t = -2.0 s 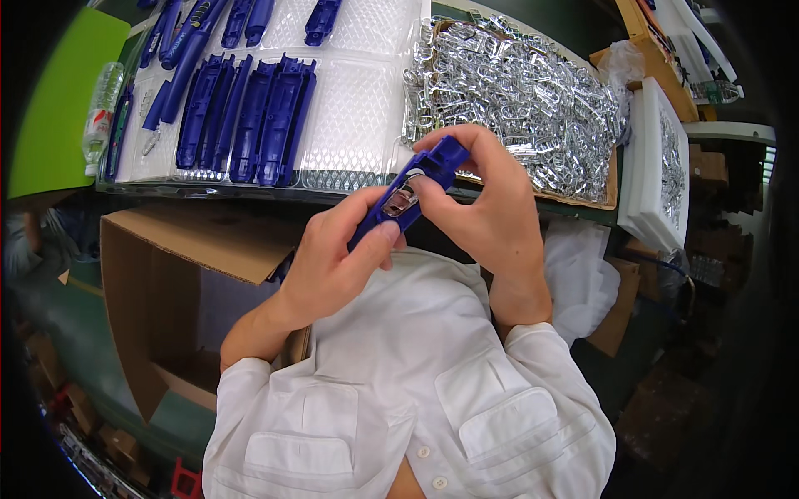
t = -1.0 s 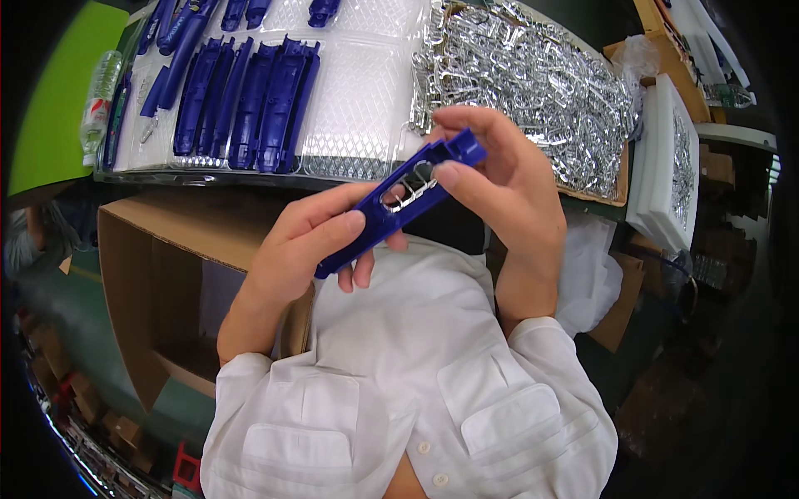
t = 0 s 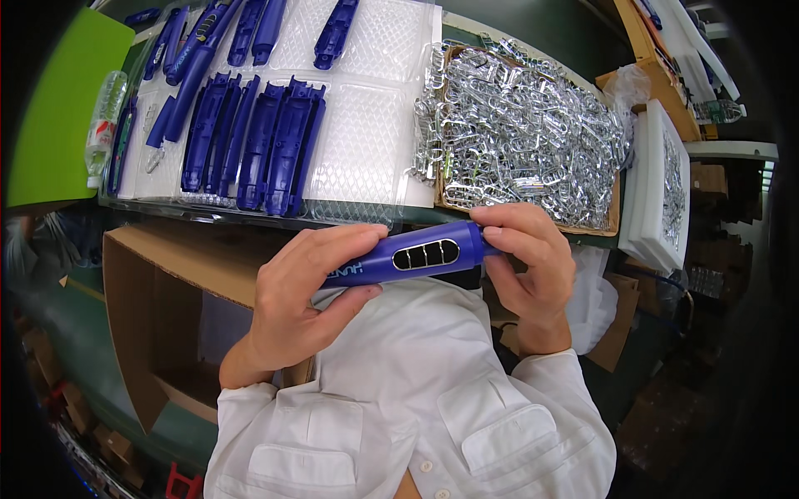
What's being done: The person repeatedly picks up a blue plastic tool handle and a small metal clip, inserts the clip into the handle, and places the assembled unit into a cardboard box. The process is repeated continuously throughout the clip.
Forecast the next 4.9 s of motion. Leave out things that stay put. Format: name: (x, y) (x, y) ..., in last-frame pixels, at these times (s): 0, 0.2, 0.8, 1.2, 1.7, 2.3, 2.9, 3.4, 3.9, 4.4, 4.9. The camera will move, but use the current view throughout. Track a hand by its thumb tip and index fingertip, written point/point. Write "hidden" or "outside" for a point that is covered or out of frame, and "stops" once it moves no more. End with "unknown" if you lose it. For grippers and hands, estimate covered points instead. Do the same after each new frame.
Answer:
blue plastic handle shell: (406, 257) (404, 254) (415, 254) (511, 74) outside outside outside outside outside outside hidden
chrome metal clip: (426, 256) (424, 253) (425, 253) (536, 87) (466, 4) hidden hidden hidden hidden hidden hidden
blue plastic handle shell: hidden hidden hidden hidden hidden (294, 352) (265, 334) (255, 310) (137, 341) (380, 250) (433, 261)
chrome metal clip: hidden hidden hidden hidden hidden hidden hidden hidden (505, 192) (502, 257) (442, 253)
left hand: (366, 289)/(378, 236) (364, 285)/(376, 240) (380, 280)/(399, 256) (208, 280)/(177, 239) (186, 316)/(196, 306) (271, 327)/(274, 328) (255, 329)/(250, 328) (250, 309)/(246, 315) (132, 340)/(127, 320) (370, 283)/(381, 241) (419, 285)/(439, 258)
right hand: (481, 248)/(492, 231) (480, 240)/(489, 226) (480, 236)/(489, 221) (570, 106)/(573, 88) (501, 6)/(507, 8) (523, 15)/(523, 15) (592, 133)/(590, 118) (531, 173)/(531, 152) (524, 185)/(527, 166) (517, 244)/(531, 232) (466, 239)/(474, 231)

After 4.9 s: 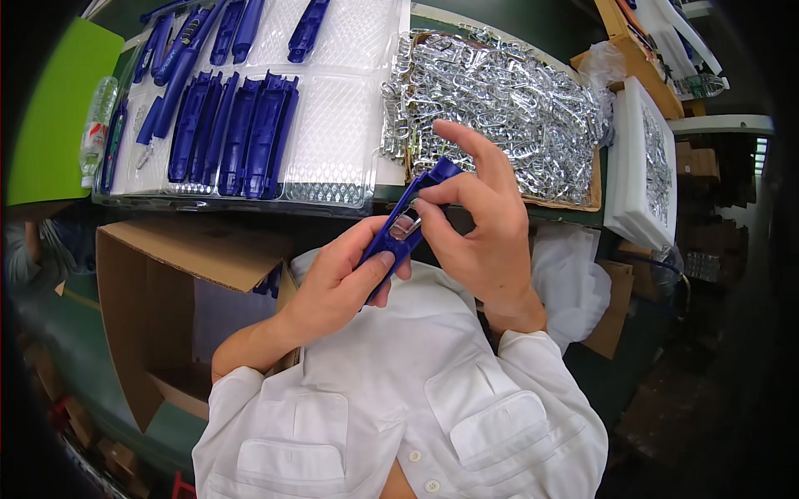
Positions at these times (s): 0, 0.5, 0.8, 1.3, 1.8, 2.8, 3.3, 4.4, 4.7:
blue plastic handle shell: (399, 231) (398, 222) (395, 218) (389, 209) (397, 221) (393, 234) (385, 228) outside outside
chrome metal clip: (407, 221) (398, 221) (397, 214) (390, 204) (407, 212) (409, 235) (400, 225) hidden hidden
left hand: (389, 256)/(409, 230) (384, 253)/(401, 220) (390, 227)/(400, 227) (384, 213)/(397, 221) (365, 254)/(388, 216) (358, 267)/(364, 217) (352, 260)/(356, 208) (178, 331)/(181, 318) (232, 310)/(237, 310)
right hand: (431, 206)/(436, 197) (420, 201)/(422, 165) (412, 204)/(411, 176) (403, 195)/(406, 171) (438, 195)/(430, 173) (457, 228)/(459, 211) (450, 216)/(452, 197) (483, 15)/(486, 10) (492, 29)/(493, 24)

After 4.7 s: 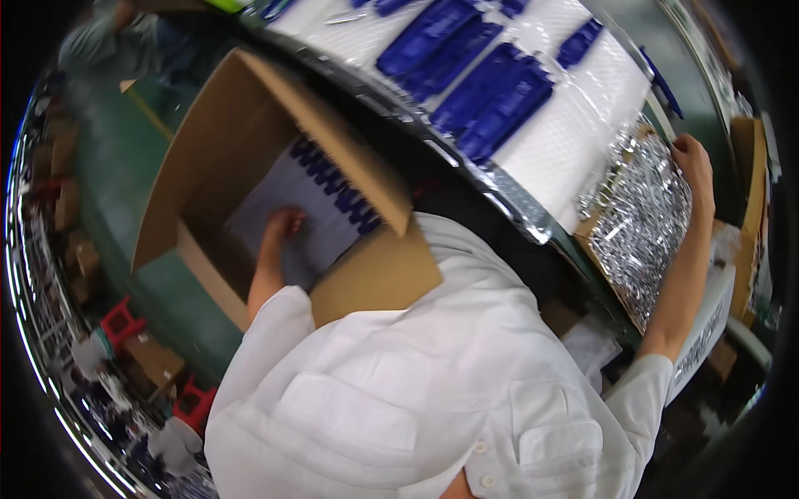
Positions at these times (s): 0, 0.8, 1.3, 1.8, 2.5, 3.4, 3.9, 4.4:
blue plastic handle shell: hidden (327, 190) (232, 193) (479, 241) (528, 180) (550, 271) (551, 270) (545, 259)
chrome metal clip: hidden (698, 245) (615, 293) (489, 309) (592, 283) (572, 276) (563, 273) (557, 265)
left hand: (295, 208)/(300, 211) (325, 203)/(319, 198) (213, 217)/(207, 203) (484, 253)/(497, 211) (525, 183)/(545, 176) (531, 278)/(553, 269) (539, 283)/(554, 269) (551, 270)/(550, 270)
right hand: (677, 146)/(679, 142) (703, 257)/(708, 244) (617, 299)/(632, 287) (506, 312)/(505, 304) (602, 292)/(616, 283) (592, 272)/(605, 274) (588, 271)/(618, 261) (564, 265)/(584, 259)

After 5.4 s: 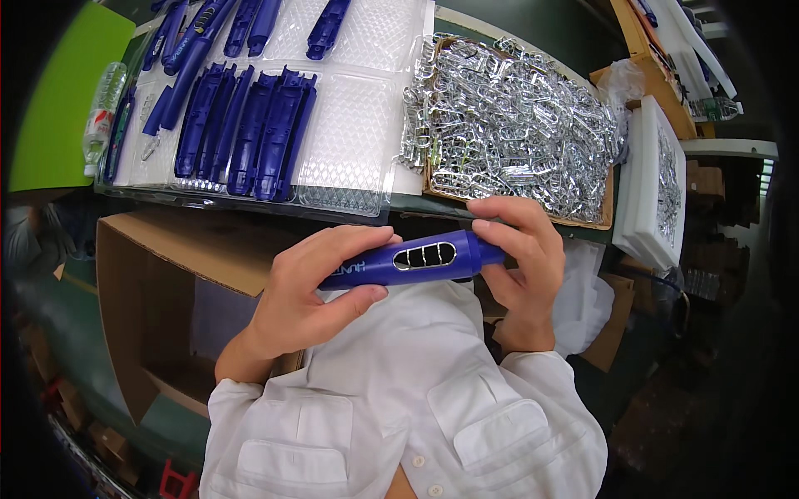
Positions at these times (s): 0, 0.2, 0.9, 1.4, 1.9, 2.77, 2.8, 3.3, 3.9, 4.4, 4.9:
blue plastic handle shell: (409, 259) (409, 261) (414, 263) (410, 264) outside outside outside outside outside hidden hidden
chrome metal clip: (424, 256) (426, 258) (425, 258) (420, 258) (533, 10) hidden hidden hidden hidden hidden hidden
blue plastic handle shell: hidden hidden hidden hidden hidden hidden hidden (248, 271) (237, 313) (227, 313) (171, 290)
chrome metal clip: hidden hidden hidden hidden hidden hidden hidden (596, 79) (564, 155) (550, 179) (484, 196)
left hand: (374, 291)/(388, 229) (373, 292)/(386, 235) (378, 294)/(397, 267) (373, 290)/(368, 250) (110, 284)/(103, 272) (245, 297)/(243, 292) (246, 292)/(244, 285) (250, 294)/(244, 283) (232, 307)/(221, 300) (227, 308)/(226, 316) (172, 301)/(179, 266)
right hand: (481, 249)/(479, 219) (479, 248)/(478, 222) (477, 238)/(474, 210) (473, 239)/(473, 215) (551, 14)/(552, 19) (533, 43)/(536, 42) (536, 41)/(538, 40) (614, 82)/(606, 65) (579, 169)/(582, 151) (552, 182)/(560, 165) (500, 189)/(505, 163)

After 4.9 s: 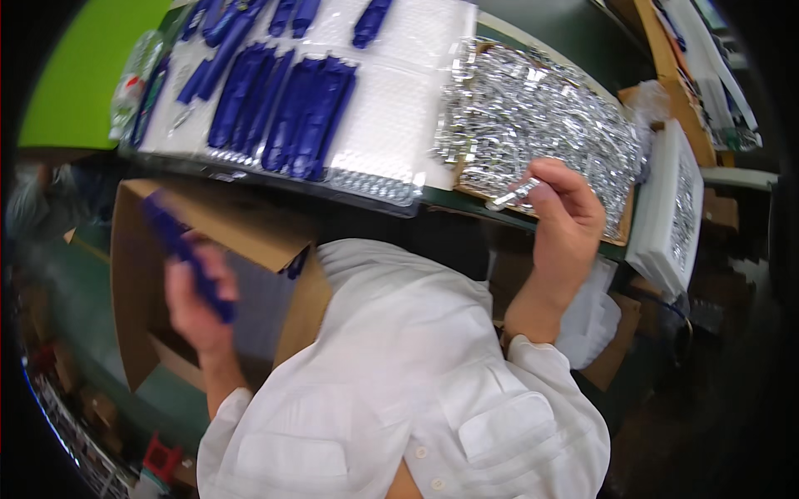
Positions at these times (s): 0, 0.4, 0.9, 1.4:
blue plastic handle shell: (190, 257) (421, 239) stops
chrome metal clip: (513, 195) (454, 238) (422, 235) (422, 238)
left hand: (189, 269)/(200, 235) (404, 264)/(425, 233) stops
right hand: (529, 189)/(536, 165) (476, 229)/(487, 215) (446, 220)/(463, 218) (453, 214)/(477, 187)

